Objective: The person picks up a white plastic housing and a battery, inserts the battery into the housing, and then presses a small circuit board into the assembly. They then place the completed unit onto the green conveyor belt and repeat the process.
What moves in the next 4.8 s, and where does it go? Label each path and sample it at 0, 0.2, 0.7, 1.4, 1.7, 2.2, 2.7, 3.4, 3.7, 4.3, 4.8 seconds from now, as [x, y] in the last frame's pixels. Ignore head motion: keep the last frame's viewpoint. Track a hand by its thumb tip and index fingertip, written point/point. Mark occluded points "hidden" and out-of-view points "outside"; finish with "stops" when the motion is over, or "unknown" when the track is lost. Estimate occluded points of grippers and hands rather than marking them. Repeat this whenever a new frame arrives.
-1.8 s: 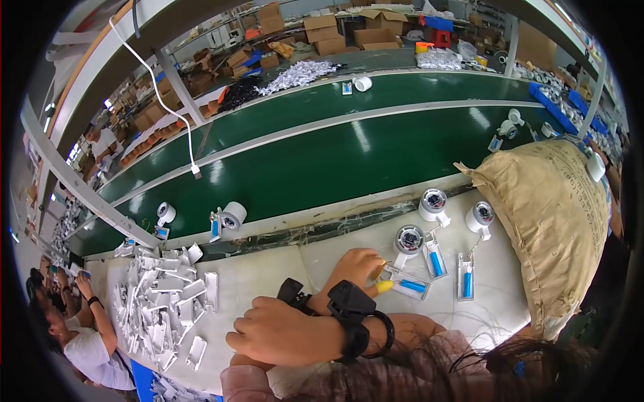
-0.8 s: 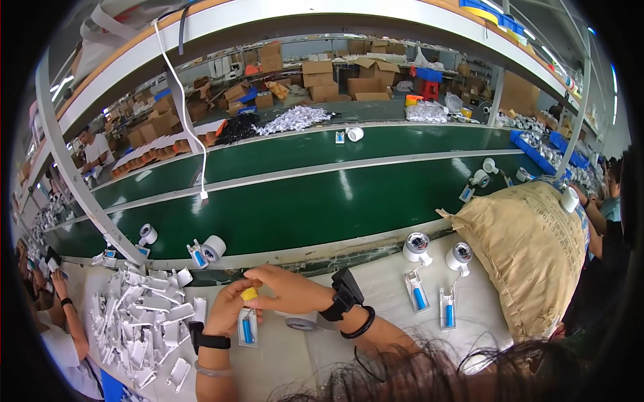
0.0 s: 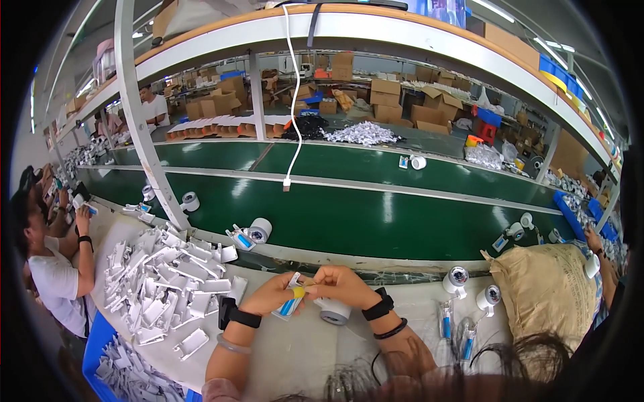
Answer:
white lamp with blue battery housing: [310, 306] [314, 297] [313, 289] [293, 281] [298, 282] [299, 281] [300, 283] [303, 282] [303, 282] [311, 275] hidden
left hand: [303, 292]/[309, 282] [305, 286]/[308, 273] [306, 283]/[308, 270] [303, 272]/[307, 260] [302, 279]/[310, 257] [307, 277]/[313, 262] [309, 283]/[314, 263] [312, 280]/[311, 259] [311, 279]/[310, 262] [331, 269]/[323, 262] [358, 240]/[356, 249]
right hand: [311, 289]/[313, 288] [315, 297]/[313, 295] [326, 291]/[330, 286] [317, 275]/[316, 270] [320, 277]/[319, 272] [321, 277]/[319, 272] [323, 274]/[321, 269] [324, 273]/[322, 270] [323, 275]/[321, 272] [337, 268]/[332, 262] [395, 238]/[395, 223]

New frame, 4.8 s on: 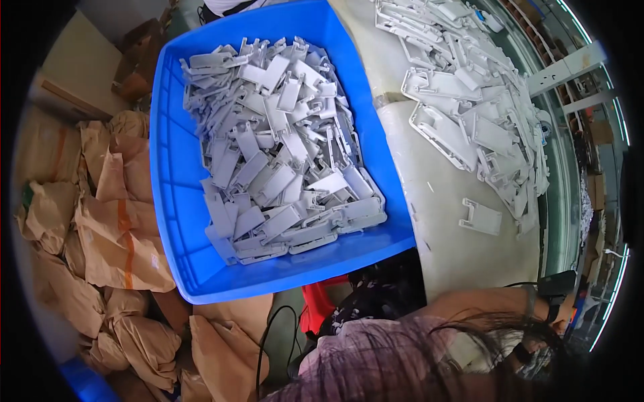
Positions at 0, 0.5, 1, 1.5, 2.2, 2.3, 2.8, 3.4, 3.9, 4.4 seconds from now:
white lamp with blue battery housing: hidden hidden hidden [548, 297] [551, 303] [551, 303] [550, 304] [554, 303] [555, 310] [555, 311]
left hand: [563, 303]/[557, 303] [556, 315]/[553, 314] [548, 309]/[547, 306] [547, 303]/[550, 288] [546, 309]/[554, 297] [545, 308]/[553, 296] [543, 303]/[552, 293] [547, 309]/[563, 291] [546, 316]/[566, 295] [547, 317]/[564, 297]
right hand: [552, 316]/[560, 310] [560, 317]/[570, 307] [551, 315]/[559, 310] [543, 303]/[548, 302] [546, 311]/[554, 311] [546, 310]/[554, 311] [547, 313]/[554, 315] [548, 315]/[555, 317] stops

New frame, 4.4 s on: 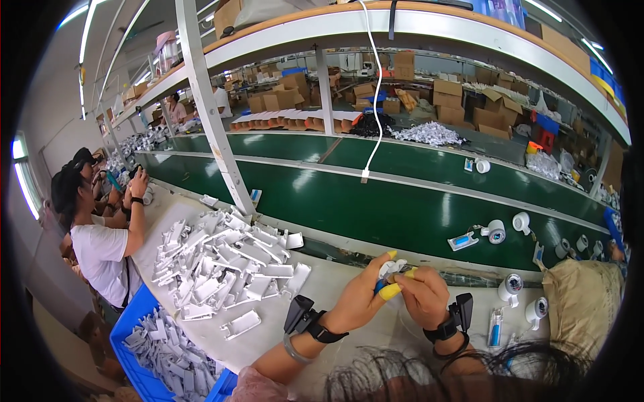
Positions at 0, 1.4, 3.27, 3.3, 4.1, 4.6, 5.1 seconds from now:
white lamp with blue battery housing: [391, 274] [396, 276] [378, 263] [374, 256] [322, 196] stops
white lamp with blue battery housing: [480, 236] [480, 236] [480, 236] [480, 236] [428, 225] [421, 237] [383, 270]
left hand: [395, 287]/[388, 254] [385, 284]/[392, 264] [362, 244]/[369, 237] [351, 236]/[355, 229] [401, 235]/[398, 221] [400, 257]/[398, 247] [376, 286]/[379, 275]
right hand: [399, 285]/[399, 278] [398, 285]/[396, 280] [389, 284]/[393, 269] [383, 287]/[387, 272] [391, 274]/[400, 255] [416, 265]/[426, 242] [390, 282]/[391, 275]

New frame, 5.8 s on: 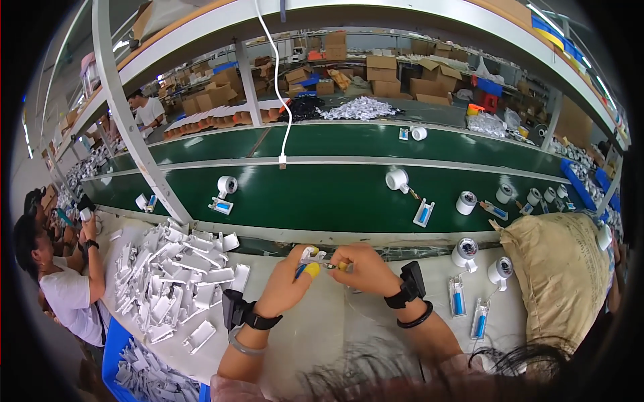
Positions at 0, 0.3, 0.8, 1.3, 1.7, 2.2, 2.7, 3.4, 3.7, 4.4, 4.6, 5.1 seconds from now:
white lamp with blue battery housing: [315, 261] [322, 273] [321, 262] [327, 263] [328, 262] [330, 260] [331, 262] [320, 271] [312, 272] [229, 202] stops
white lamp with blue battery housing: [411, 195] [411, 195] [411, 195] [411, 195] [411, 195] [411, 195] [411, 195] [411, 195] [411, 195] [363, 193] [360, 190] [363, 227]
left hand: [312, 266]/[313, 252] [313, 261]/[316, 254] [317, 267]/[319, 251] [323, 269]/[323, 254] [323, 270]/[324, 251] [324, 267]/[326, 250] [322, 267]/[325, 252] [314, 262]/[315, 260] [303, 255]/[306, 253] [344, 212]/[335, 203] [352, 211]/[342, 202] [315, 248]/[320, 236]
right hand: [332, 273]/[338, 266] [333, 260]/[336, 254] [332, 265]/[330, 261] [334, 265]/[334, 263] [334, 266]/[333, 264] [335, 265]/[334, 262] [334, 268]/[333, 264] [326, 269]/[329, 248] [339, 254]/[343, 239] [332, 262]/[331, 258] [333, 261]/[333, 258] [335, 261]/[337, 233]

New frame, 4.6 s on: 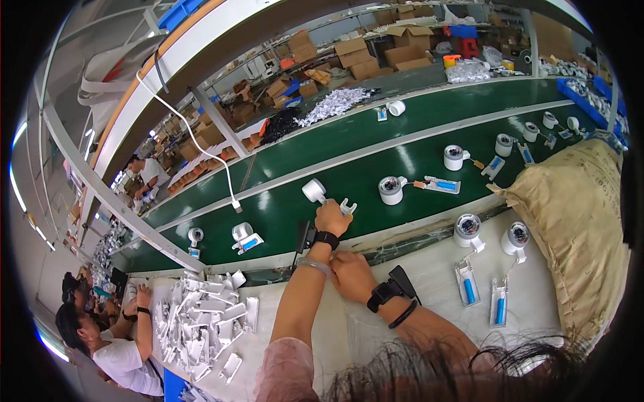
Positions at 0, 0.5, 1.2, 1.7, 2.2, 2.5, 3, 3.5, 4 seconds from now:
white lamp with blue battery housing: [329, 201] [312, 252] [308, 279] [324, 278] [329, 274] [333, 272] [337, 270] [343, 272] [347, 272]
left hand: [346, 214]/[335, 208] [309, 267]/[312, 254] [303, 293]/[296, 279] [299, 272]/[309, 262] [307, 279]/[311, 264] [312, 286]/[315, 264] [313, 286]/[316, 269] stops
right hand: [333, 273]/[333, 270] [333, 273]/[326, 246] [331, 294]/[326, 293] [330, 270]/[331, 264] [327, 278]/[323, 274] stops

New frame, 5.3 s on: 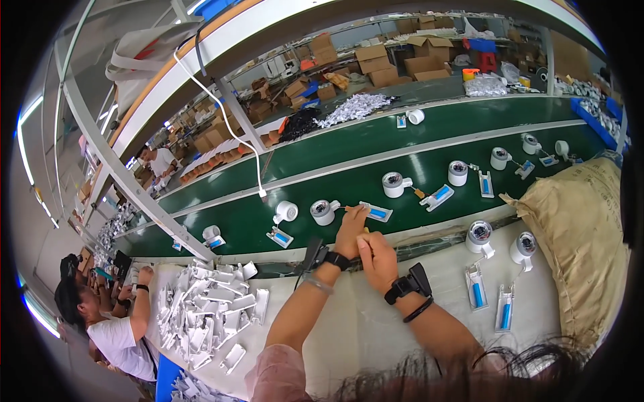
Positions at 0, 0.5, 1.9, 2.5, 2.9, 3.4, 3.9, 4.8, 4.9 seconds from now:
white lamp with blue battery housing: [348, 211] [340, 212] [293, 279] [292, 284] stops
left hand: [368, 230]/[370, 211] [363, 220]/[364, 214] [318, 279]/[309, 264] [317, 275]/[321, 265] [321, 280]/[321, 263] [324, 284]/[325, 265] stops
right hand: [360, 243]/[360, 241] [367, 237]/[372, 222] [343, 279]/[340, 271] [339, 273]/[335, 268] [339, 276]/[333, 272] [337, 277]/[333, 275] stops

